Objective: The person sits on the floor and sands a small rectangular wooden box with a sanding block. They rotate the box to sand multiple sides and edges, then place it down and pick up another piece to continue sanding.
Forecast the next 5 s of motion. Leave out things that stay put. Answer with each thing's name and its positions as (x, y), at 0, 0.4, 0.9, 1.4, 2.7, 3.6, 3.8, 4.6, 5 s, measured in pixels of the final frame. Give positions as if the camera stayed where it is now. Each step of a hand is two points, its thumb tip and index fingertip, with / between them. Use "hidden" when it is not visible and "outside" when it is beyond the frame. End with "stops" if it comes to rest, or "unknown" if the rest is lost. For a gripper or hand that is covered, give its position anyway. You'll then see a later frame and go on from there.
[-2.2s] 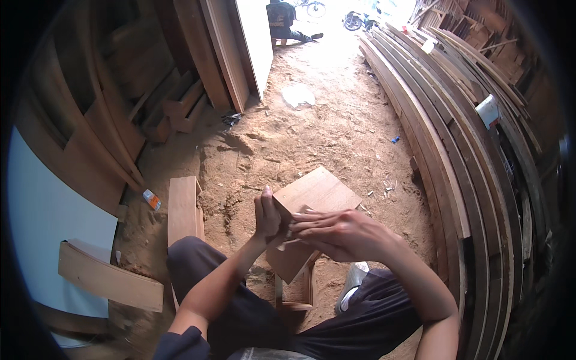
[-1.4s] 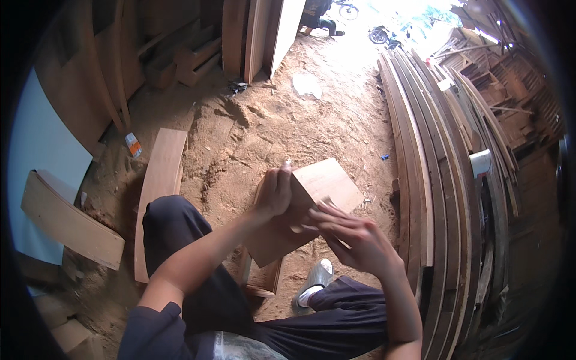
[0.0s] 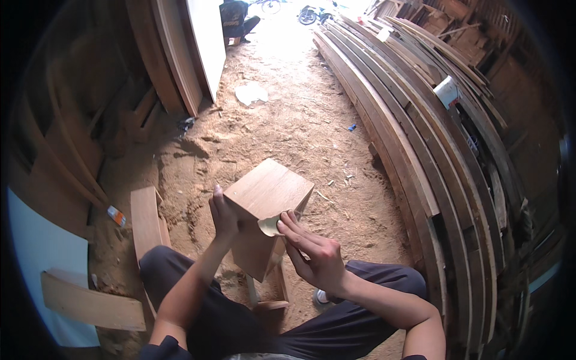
small rectangular wooden box: (265, 214) (260, 216) (255, 218) (255, 228) (249, 250) (250, 263) (253, 263) (253, 264) (258, 258)
folded piece of sandpaper: (273, 225) (301, 187) (284, 212) (283, 194) (271, 294) (280, 252) (277, 245) (283, 244) (265, 280)
left hand: (212, 187)/(230, 189) (204, 190)/(221, 186) (199, 194)/(229, 194) (213, 216)/(220, 212) (234, 197)/(230, 215) (258, 218)/(247, 219) (261, 218)/(250, 219) (267, 222)/(260, 220) (270, 222)/(264, 220)
right hand: (293, 235)/(287, 213) (300, 211)/(294, 197) (297, 221)/(289, 206) (298, 210)/(289, 203) (300, 306)/(290, 292) (297, 271)/(286, 248) (289, 278)/(275, 255) (292, 275)/(276, 253) (288, 286)/(274, 264)

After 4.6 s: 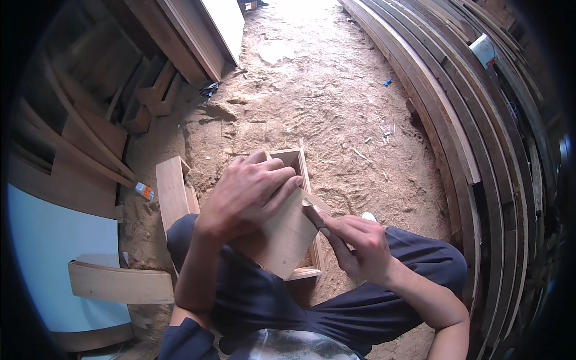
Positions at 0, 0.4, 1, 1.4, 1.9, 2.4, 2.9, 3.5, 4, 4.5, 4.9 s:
folded piece of sandpaper: (311, 211) (289, 254) (298, 222) (303, 222) (320, 195) (301, 227) (298, 219) (326, 188) (289, 232) (298, 216) (316, 196)
right hand: (321, 247)/(301, 222) (316, 260)/(298, 235) (314, 252)/(298, 226) (312, 247)/(304, 215) (320, 234)/(314, 196) (309, 251)/(304, 220) (321, 233)/(306, 206) (335, 207)/(324, 193) (310, 248)/(302, 219) (314, 234)/(299, 212) (320, 230)/(310, 205)

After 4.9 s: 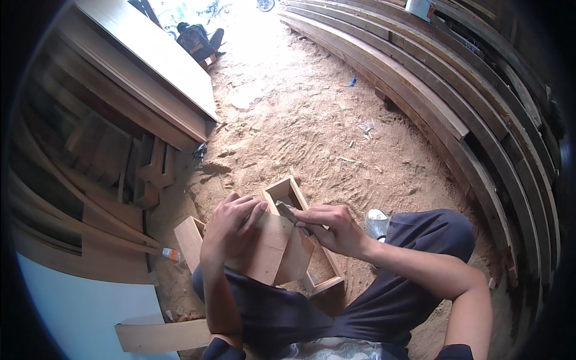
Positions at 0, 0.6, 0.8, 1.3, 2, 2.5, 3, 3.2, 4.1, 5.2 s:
small rectangular wooden box: (268, 249) (264, 245) (268, 247) (273, 243) (277, 240) (291, 235) (277, 237) (276, 238) (311, 245) (301, 248)
folded piece of sandpaper: (287, 212) (269, 258) (285, 231) (284, 233) (279, 255) (298, 262) (297, 243) (315, 196) (309, 212) (306, 197)
left hand: (261, 208)/(259, 209) (261, 208)/(257, 210) (268, 203)/(265, 207) (274, 200)/(271, 203) (279, 196)/(277, 198) (287, 194)/(286, 192) (280, 220)/(276, 196) (274, 208)/(269, 196) (294, 201)/(297, 215) (289, 236)/(282, 232)
right hand: (304, 239)/(281, 221) (291, 266)/(264, 251) (303, 250)/(276, 236) (310, 252)/(278, 246) (313, 259)/(277, 246) (329, 256)/(297, 246) (328, 243)/(301, 230) (331, 209)/(312, 195) (319, 225)/(303, 207) (318, 218)/(295, 196)

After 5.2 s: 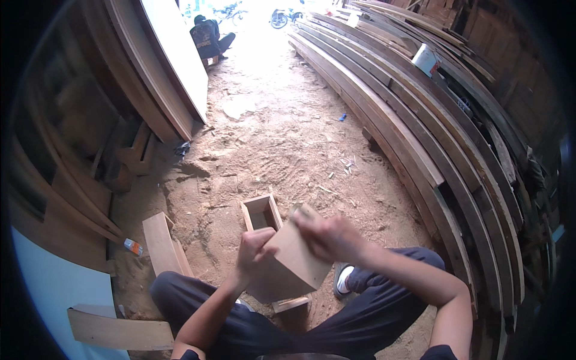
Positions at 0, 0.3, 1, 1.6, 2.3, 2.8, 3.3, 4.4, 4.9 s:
small rectangular wooden box: (288, 261) (297, 260) (299, 251) (292, 249) (295, 255) (294, 255) (289, 257) (294, 251) (296, 252)
folded piece of sandpaper: (301, 214) (302, 219) (267, 262) (271, 264) (285, 247) (282, 250) (287, 232) (305, 216) (306, 217)
left hand: (282, 247)/(268, 243) (296, 273)/(290, 254) (280, 271)/(276, 257) (280, 278)/(270, 260) (285, 280)/(275, 255) (283, 282)/(272, 258) (288, 280)/(276, 262) (316, 283)/(295, 270) (322, 277)/(302, 266)
right hand: (309, 235)/(291, 212) (304, 240)/(293, 221) (292, 303)/(274, 272) (302, 285)/(283, 271) (311, 260)/(286, 248) (308, 260)/(286, 242) (310, 248)/(284, 230) (324, 232)/(304, 209) (327, 225)/(305, 205)

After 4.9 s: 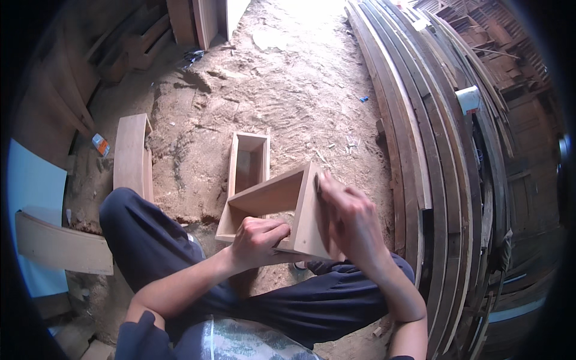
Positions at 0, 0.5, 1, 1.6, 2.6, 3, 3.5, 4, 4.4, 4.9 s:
small rectangular wooden box: (286, 216) (288, 215) (298, 214) (287, 209) (288, 201) (287, 202) (293, 207) (295, 206) (295, 201) (293, 207)
folded piece of sandpaper: (319, 183) (309, 187) (345, 156) (303, 145) (309, 140) (312, 136) (312, 152) (320, 167) (315, 154) (318, 166)
left hand: (304, 253)/(288, 234) (294, 254)/(285, 230) (299, 261)/(290, 235) (281, 256)/(269, 218) (269, 241)/(261, 205) (270, 236)/(281, 179) (319, 255)/(325, 217) (312, 257)/(340, 242) (321, 251)/(340, 241) (326, 259)/(339, 247)
right hand: (336, 202)/(324, 169) (325, 203)/(317, 168) (348, 161)/(342, 152) (314, 146)/(307, 142) (317, 141)/(310, 135) (320, 161)/(319, 138) (318, 174)/(312, 151) (332, 191)/(319, 171) (323, 196)/(313, 160) (327, 200)/(318, 167)

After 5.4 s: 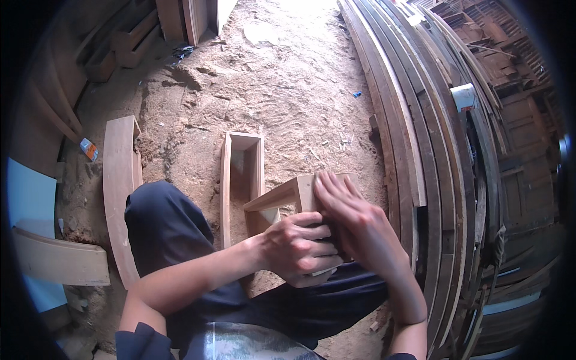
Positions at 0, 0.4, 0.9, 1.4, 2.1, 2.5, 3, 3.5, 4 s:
small rectangular wooden box: (295, 216) (295, 214) (294, 210) (299, 210) (305, 216) (308, 215) (318, 218) (314, 216) (316, 211)
left hand: (329, 269)/(341, 259) (328, 269)/(344, 257) (328, 269)/(349, 259) (326, 265)/(348, 256) (318, 267)/(339, 259) (317, 264)/(341, 258) (323, 265)/(345, 257) (320, 265)/(343, 260) (334, 260)/(348, 254)
right hand: (333, 212)/(317, 175) (334, 212)/(317, 173) (333, 222)/(311, 181) (316, 204)/(299, 168) (325, 222)/(314, 182) (319, 208)/(316, 168) (339, 205)/(330, 169) (336, 209)/(333, 171) (336, 204)/(331, 168)

